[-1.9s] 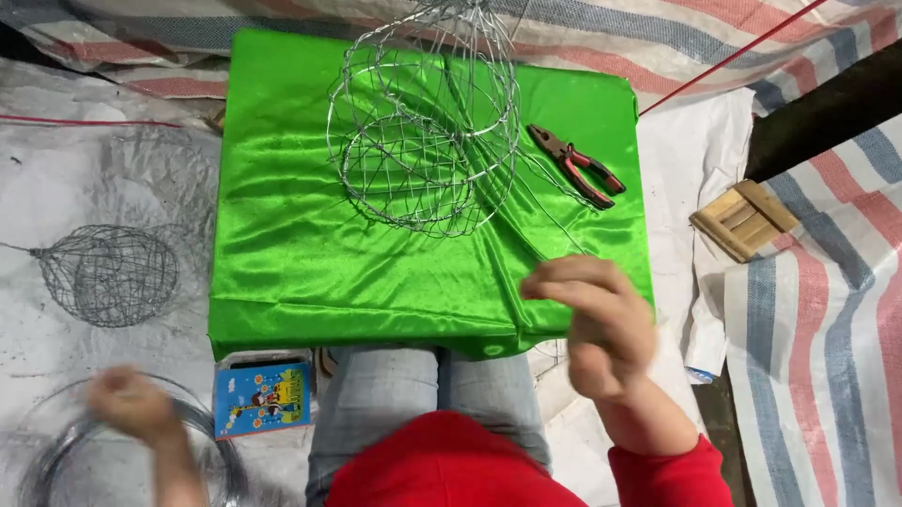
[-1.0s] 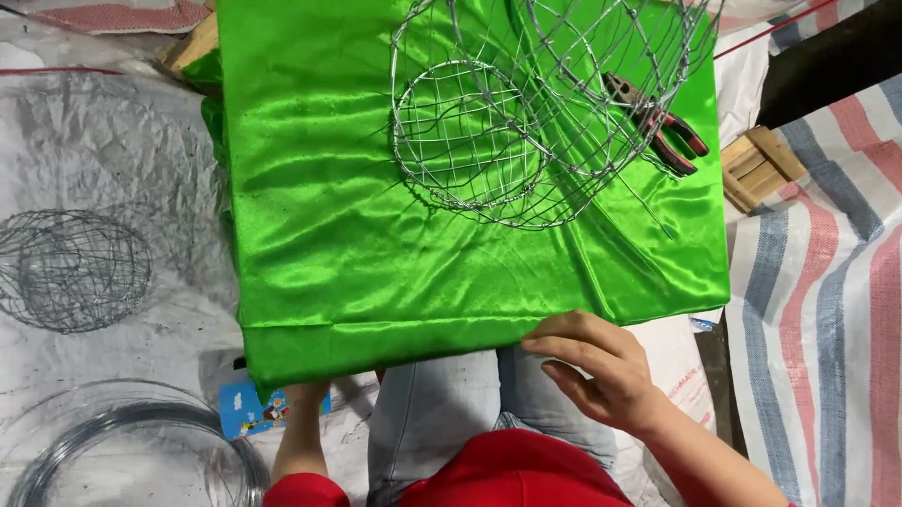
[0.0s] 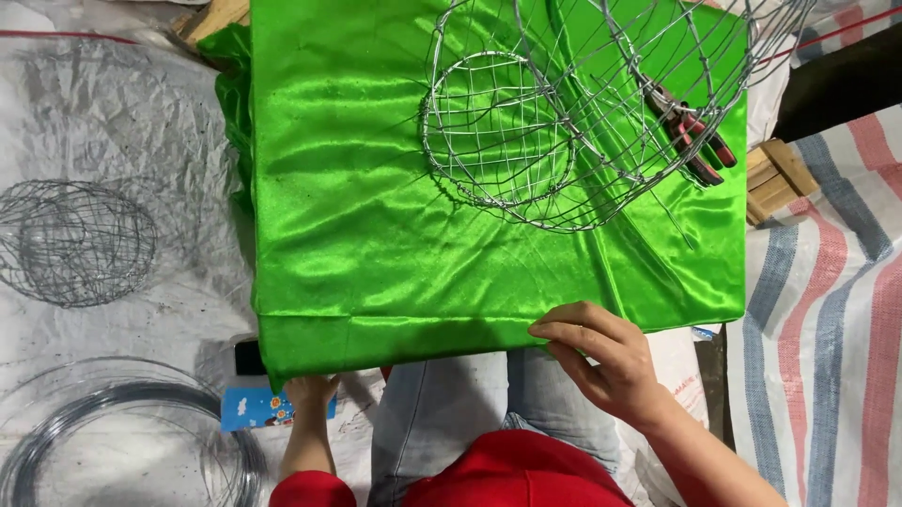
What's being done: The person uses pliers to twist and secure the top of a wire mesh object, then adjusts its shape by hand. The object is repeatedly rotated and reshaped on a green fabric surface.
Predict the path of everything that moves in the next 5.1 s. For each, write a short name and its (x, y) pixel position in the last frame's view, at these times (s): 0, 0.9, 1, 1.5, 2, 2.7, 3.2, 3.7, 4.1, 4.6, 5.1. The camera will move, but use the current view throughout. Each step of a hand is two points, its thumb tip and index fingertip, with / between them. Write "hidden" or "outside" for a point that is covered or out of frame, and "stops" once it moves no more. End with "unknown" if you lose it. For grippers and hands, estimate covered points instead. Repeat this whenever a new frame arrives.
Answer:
silver wire mesh basket with hook: (567, 93) (567, 93) (567, 93) (567, 93) (567, 93) (567, 93) (567, 93) (598, 127) (606, 126) (606, 135) (769, 126)
left hand: (342, 374)/(316, 376) (341, 374)/(311, 367) (341, 378)/(315, 376) (294, 350)/(282, 348) (168, 385)/(137, 386) (497, 308)/(484, 284) (484, 285)/(475, 260) (462, 152)/(424, 82) (523, 219)/(493, 132) (474, 208)/(417, 125) (415, 291)/(343, 206)
right hand: (550, 343)/(535, 330) (541, 341)/(525, 330) (533, 343)/(519, 331) (498, 369)/(483, 359) (566, 288)/(558, 285) (629, 174)/(669, 142) (644, 165)/(685, 134) (635, 175)/(629, 126) (678, 168)/(644, 116) (638, 157)/(613, 155) (706, 162)/(676, 158)

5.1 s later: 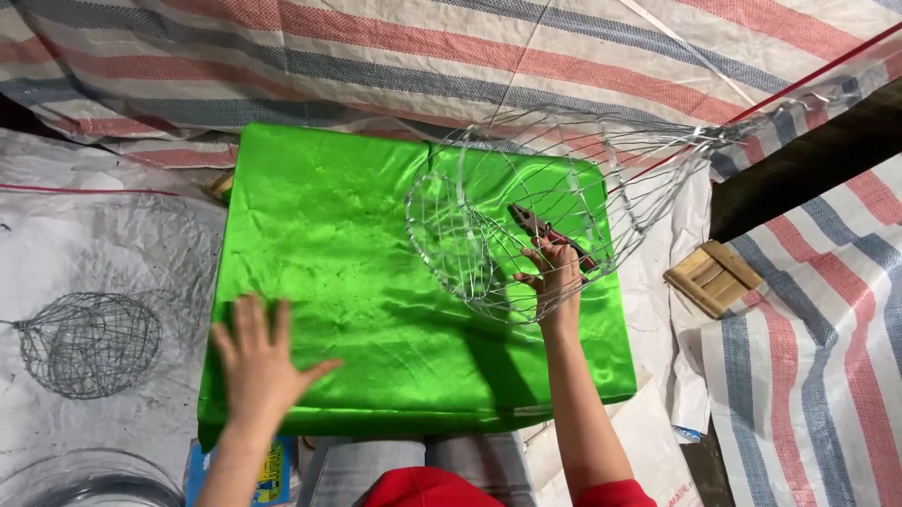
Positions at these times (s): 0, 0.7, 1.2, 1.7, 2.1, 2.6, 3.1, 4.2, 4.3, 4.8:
silver wire mesh basket with hook: (536, 211) (449, 249) (449, 255) (449, 255) (449, 255) (449, 255) (457, 237) (455, 234) (455, 234) (470, 238)
green satin cloth: (419, 279) (419, 279) (411, 289) (405, 297) (409, 296) (414, 287) stops
left hand: (349, 362)/(292, 295) (339, 349)/(333, 328) (268, 290)/(223, 245) (310, 199)/(277, 166) (312, 195)/(280, 162) (301, 199)/(260, 161) (404, 273)/(370, 213) (362, 210)/(364, 222) (364, 210)/(365, 224) (401, 188)/(372, 162)
right hand: (566, 246)/(549, 246) (518, 271)/(524, 246) (601, 280)/(619, 266) (573, 198)/(589, 180) (598, 184)/(602, 185) (588, 185)/(599, 168) (535, 275)/(533, 249) (533, 276)/(529, 251) (533, 278)/(529, 253) (572, 228)/(576, 200)

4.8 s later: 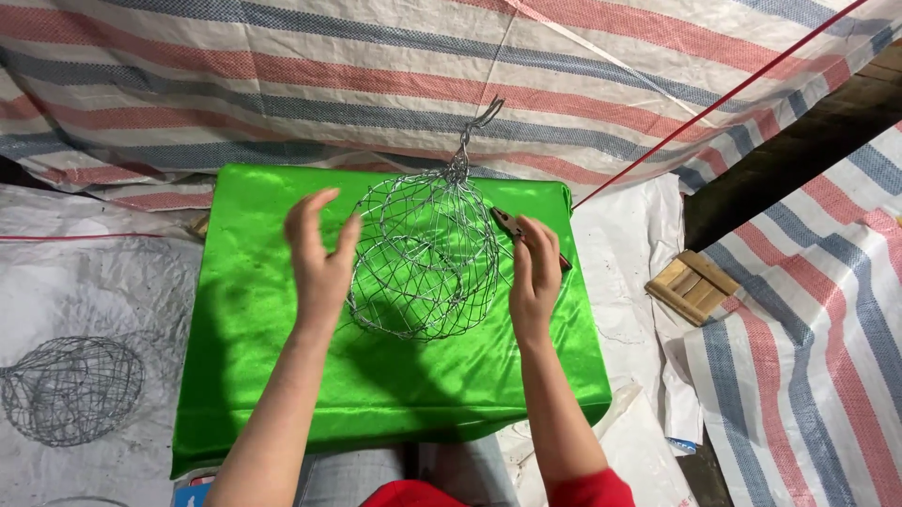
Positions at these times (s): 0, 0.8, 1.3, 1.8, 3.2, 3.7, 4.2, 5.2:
silver wire mesh basket with hook: (424, 253) (415, 257) (413, 263) (397, 258) (397, 253) (385, 256) stops
pliers with red and black handles: (519, 234) (519, 234) (519, 234) (519, 234) (533, 235) (545, 254) (469, 273) (456, 225)
left hand: (358, 212)/(332, 191) (451, 195)/(443, 165) (416, 208)/(413, 183) (344, 198)/(336, 170) (406, 176)/(395, 152) (415, 185)/(405, 151) (405, 191)/(412, 157) (412, 187)/(412, 161)
right hand: (519, 241)/(521, 215) (507, 187)/(496, 167) (497, 229)/(479, 223) (453, 262)/(450, 239) (529, 263)/(547, 236) (538, 276)/(518, 252) (473, 323)/(451, 266) (479, 264)/(478, 211)

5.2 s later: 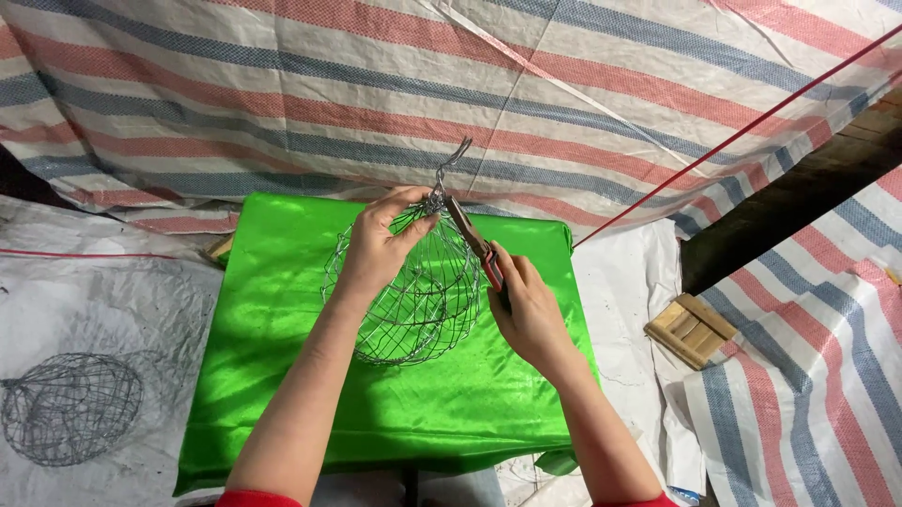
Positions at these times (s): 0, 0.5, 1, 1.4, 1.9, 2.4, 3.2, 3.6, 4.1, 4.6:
silver wire mesh basket with hook: (404, 282) (406, 293) stops
pliers with red and black handles: (483, 253) (487, 244) (499, 231) (501, 259) (500, 250) (497, 250) (509, 256) (509, 246) (497, 237) (494, 232)
left hand: (434, 219)/(435, 196) (428, 224)/(435, 202) (438, 232)/(447, 213) (444, 238)/(447, 213) (441, 235)/(447, 215) (442, 236)/(446, 215) (440, 234)/(446, 216) (445, 236)/(447, 215) (447, 236)/(447, 214) (447, 242)/(440, 219)
right hand: (492, 293)/(493, 242) (500, 266)/(492, 229) (498, 268)/(504, 263) (502, 284)/(500, 251) (510, 271)/(510, 231) (513, 275)/(509, 237) (517, 285)/(521, 277) (510, 267)/(514, 219) (496, 253)/(498, 210) (493, 251)/(488, 205)

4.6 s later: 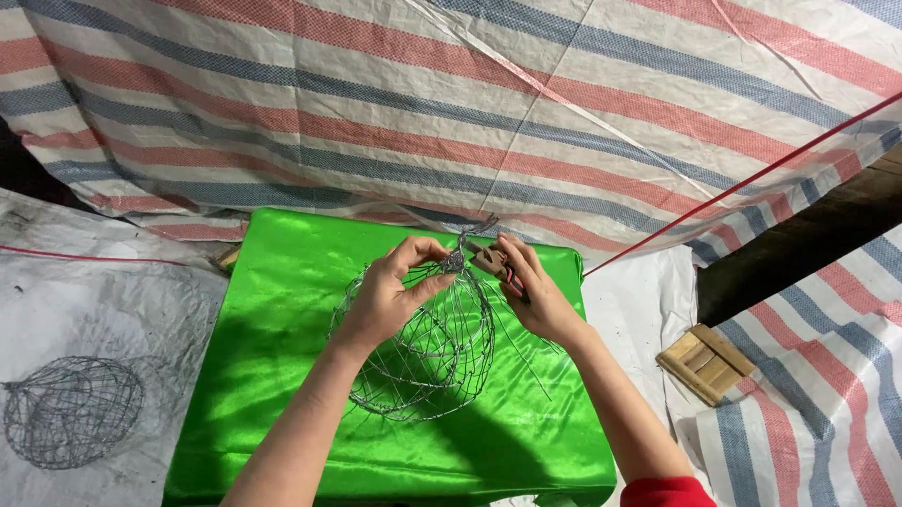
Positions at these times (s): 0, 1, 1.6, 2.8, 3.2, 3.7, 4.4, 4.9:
silver wire mesh basket with hook: (414, 335) (416, 335) (417, 335) (401, 341) (393, 338) stops
pliers with red and black handles: (503, 269) (498, 265) (505, 275) (499, 314) (495, 315) (488, 306) (470, 365) (489, 313)
right hand: (501, 284)/(498, 238) (508, 272)/(491, 238) (505, 295)/(496, 253) (489, 344)/(486, 308) (486, 348)/(489, 308) (475, 353)/(493, 320) (458, 397)/(453, 383) (479, 354)/(490, 304)

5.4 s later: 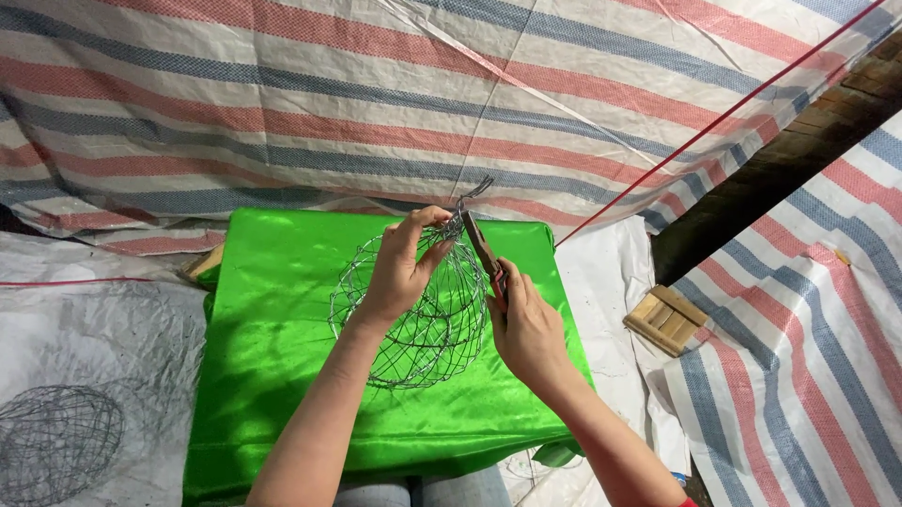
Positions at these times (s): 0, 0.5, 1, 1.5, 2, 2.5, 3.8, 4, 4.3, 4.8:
pliers with red and black handles: (490, 268) (486, 279) (486, 300) (490, 290) (484, 281) (487, 275) (483, 274) (483, 276) (481, 281) (477, 281)
right hand: (489, 299)/(502, 257) (475, 314)/(481, 288) (478, 314)/(467, 301) (480, 313)/(473, 291) (477, 309)/(475, 276) (480, 310)/(486, 276) (475, 305)/(483, 267) (482, 301)/(491, 262) (478, 304)/(489, 268) (471, 308)/(484, 275)

